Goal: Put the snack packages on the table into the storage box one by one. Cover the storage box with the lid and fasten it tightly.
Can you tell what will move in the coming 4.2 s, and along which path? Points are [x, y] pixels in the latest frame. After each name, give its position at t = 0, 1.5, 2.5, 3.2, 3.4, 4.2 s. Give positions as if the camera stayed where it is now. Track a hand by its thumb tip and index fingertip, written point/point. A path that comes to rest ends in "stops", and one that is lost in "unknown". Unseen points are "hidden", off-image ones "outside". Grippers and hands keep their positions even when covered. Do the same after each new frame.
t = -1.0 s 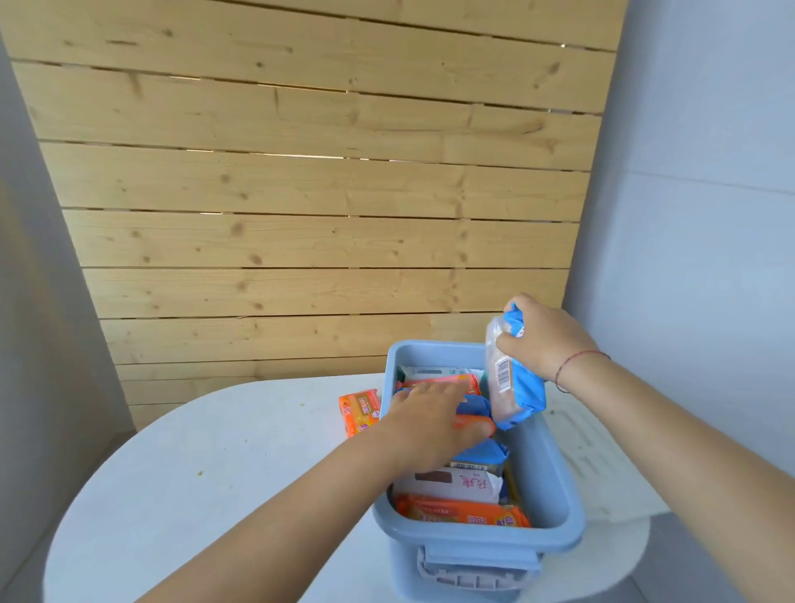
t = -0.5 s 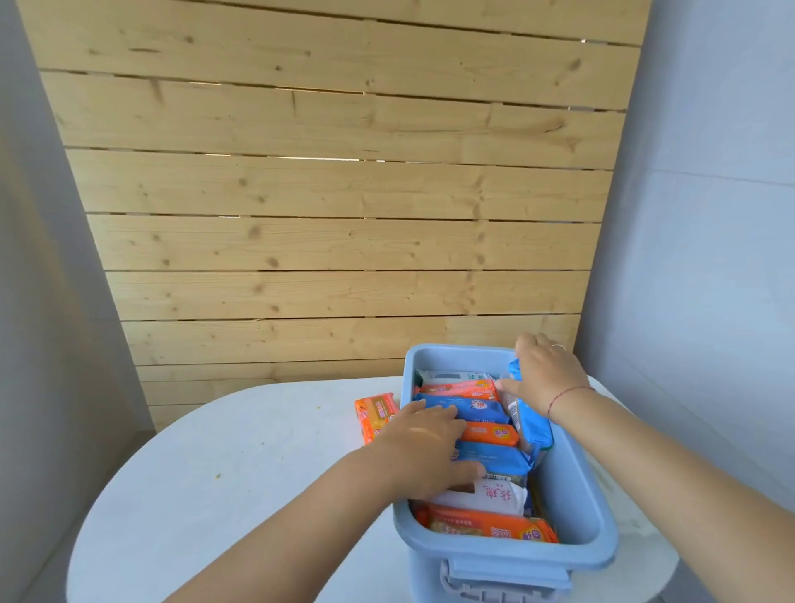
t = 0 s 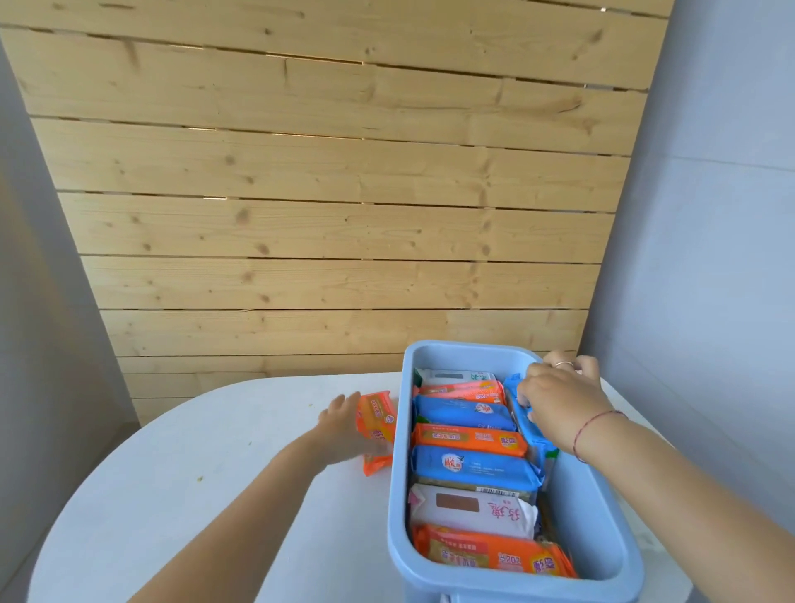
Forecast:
orange snack package: [378, 429] [598, 506] [589, 528] [619, 530] [619, 530] hidden
white plastic lid: [637, 516] [637, 516] [637, 516] [624, 448] [624, 429] [512, 441]
left hand: [386, 440]/[359, 397] [540, 515]/[535, 451] [581, 561]/[570, 468] [618, 586]/[575, 473] [588, 512]/[543, 432] [428, 361]/[419, 377]
right hand: [542, 397]/[521, 395] [552, 466]/[563, 428] [551, 442]/[549, 427] [717, 496]/[708, 501] [724, 424]/[712, 439] outside/[445, 553]

